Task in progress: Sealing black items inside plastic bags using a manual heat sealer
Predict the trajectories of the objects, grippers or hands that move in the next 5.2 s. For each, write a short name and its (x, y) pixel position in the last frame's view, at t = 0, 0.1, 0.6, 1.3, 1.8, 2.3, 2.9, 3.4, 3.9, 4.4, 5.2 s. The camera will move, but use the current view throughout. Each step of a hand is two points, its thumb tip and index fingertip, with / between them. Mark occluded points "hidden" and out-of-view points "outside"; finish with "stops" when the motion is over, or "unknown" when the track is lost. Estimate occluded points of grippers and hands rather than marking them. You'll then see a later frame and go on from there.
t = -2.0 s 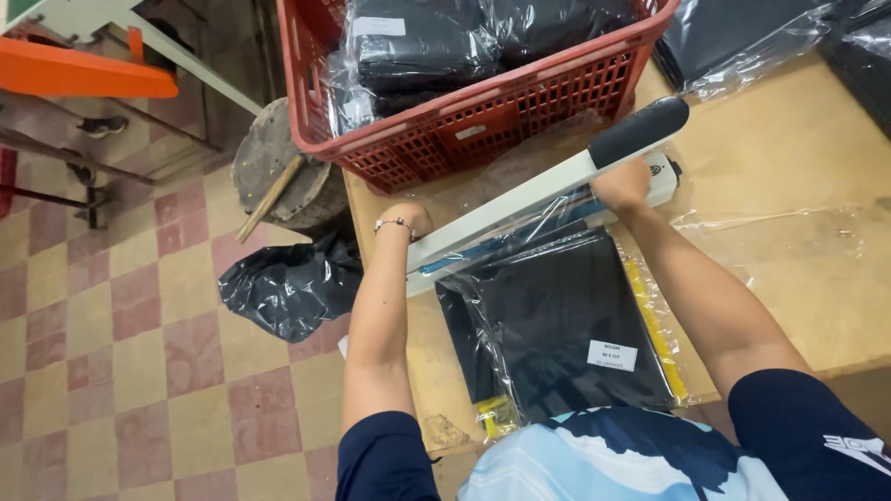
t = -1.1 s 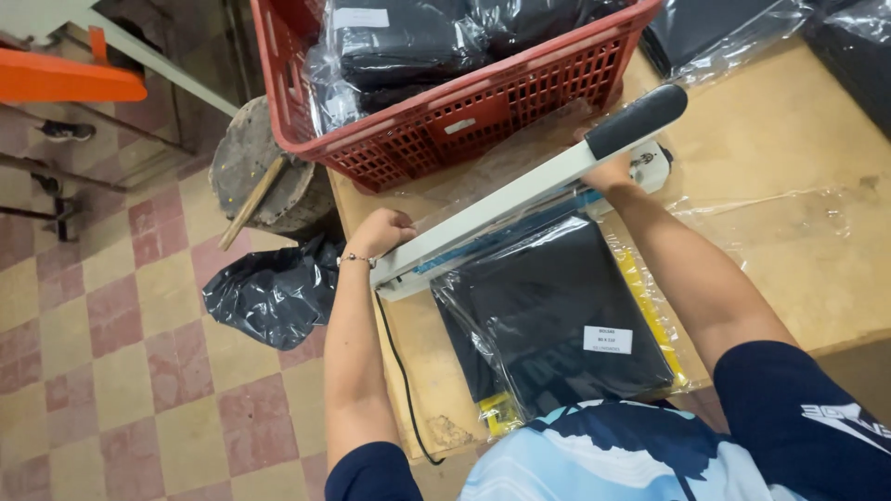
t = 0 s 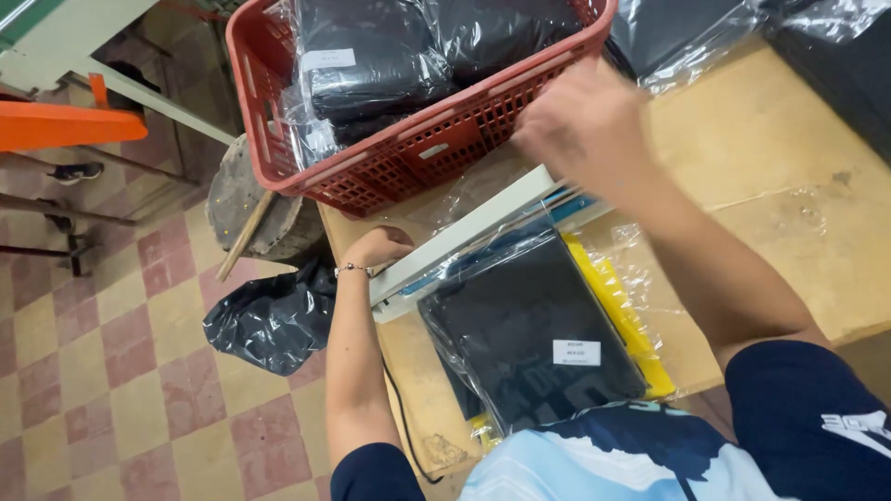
white heat sealer arm with black grip: (494, 213) (494, 215) (495, 228) (502, 223) (489, 229) stops
labelled clear bag of black items: (532, 331) (531, 334) (532, 332) (524, 324) (526, 326) (527, 330) (530, 333) (534, 334) (535, 337) (533, 336) (553, 343)
left hand: (415, 249)/(411, 251) (411, 252)/(415, 248) (407, 245)/(411, 247) (402, 247)/(394, 246) (493, 349)/(468, 344) (512, 336)/(481, 334) (504, 338)/(478, 332) (506, 337)/(481, 330) (502, 341)/(480, 332) (497, 339)/(481, 331) (525, 352)/(507, 347)
right hand: (528, 126)/(538, 131) (474, 173)/(493, 172) (498, 212)/(526, 200) (507, 213)/(533, 201) (507, 213)/(533, 202) (508, 215)/(529, 200) (507, 217)/(529, 203) (507, 216)/(528, 204) (507, 217)/(526, 203) stops

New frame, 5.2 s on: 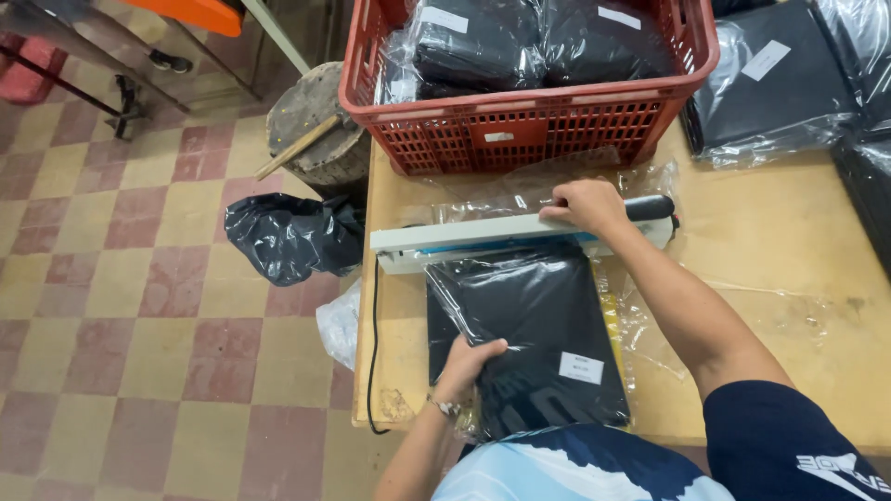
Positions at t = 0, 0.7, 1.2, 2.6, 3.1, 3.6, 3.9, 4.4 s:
white heat sealer arm with black grip: (521, 225) (542, 205) stops
labelled clear bag of black items: (536, 345) (336, 72) (544, 14) (613, 34) stops
labelled clear bag of black items: (768, 81) (768, 81) (768, 81) (789, 78) outside (776, 470) (576, 411) (494, 419)
left hand: (510, 339)/(494, 331) (303, 155)/(236, 111) outside unknown
right hand: (540, 212)/(562, 206) (579, 285)/(595, 292) (649, 350)/(646, 360) (755, 140)/(744, 145) outside outside (715, 369)/(706, 375) (532, 276)/(536, 281)

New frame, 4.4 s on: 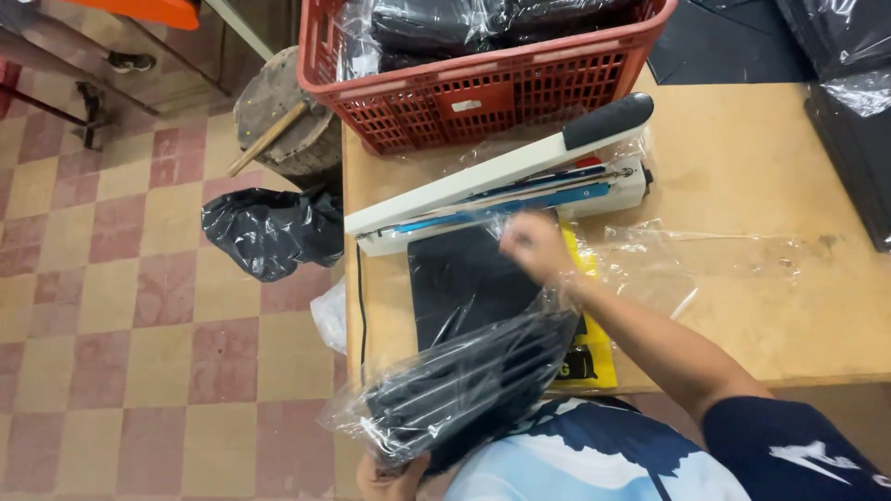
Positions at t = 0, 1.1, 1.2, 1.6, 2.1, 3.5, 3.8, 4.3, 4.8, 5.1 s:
labelled clear bag of black items: (473, 383) (511, 327) (511, 324) (516, 314) (513, 313) (500, 303) stops
left hand: (429, 452)/(403, 430) (427, 252)/(419, 252) (423, 247)/(420, 243) (415, 230)/(410, 229) (396, 229)/(405, 232) (398, 197)/(402, 199) (392, 194)/(401, 198) (406, 185)/(399, 188) (460, 181)/(459, 186) (462, 187)/(462, 183)
right hand: (502, 240)/(505, 245) (532, 221)/(534, 215) (538, 207)/(537, 207) (550, 182)/(554, 183) (545, 186)/(547, 189) (550, 156)/(556, 161) (545, 154)/(553, 159) (537, 155)/(546, 155) (624, 57)/(613, 63) (501, 148)/(535, 145)

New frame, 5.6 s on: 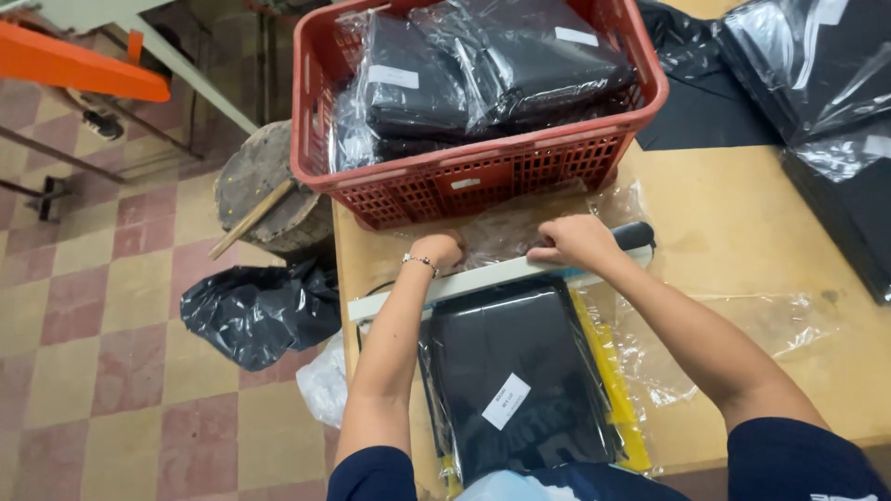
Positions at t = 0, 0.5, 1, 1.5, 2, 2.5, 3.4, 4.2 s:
labelled clear bag of black items: (518, 379) (523, 380) (521, 378) (523, 379) (525, 380) (524, 379) (531, 376) (552, 406)
left hand: (459, 255)/(459, 255) (439, 361)/(413, 354) (493, 384)/(451, 370) (490, 379)/(463, 366) (490, 379)/(463, 364) (491, 379)/(467, 365) (497, 378)/(475, 360) (523, 424)/(496, 393)

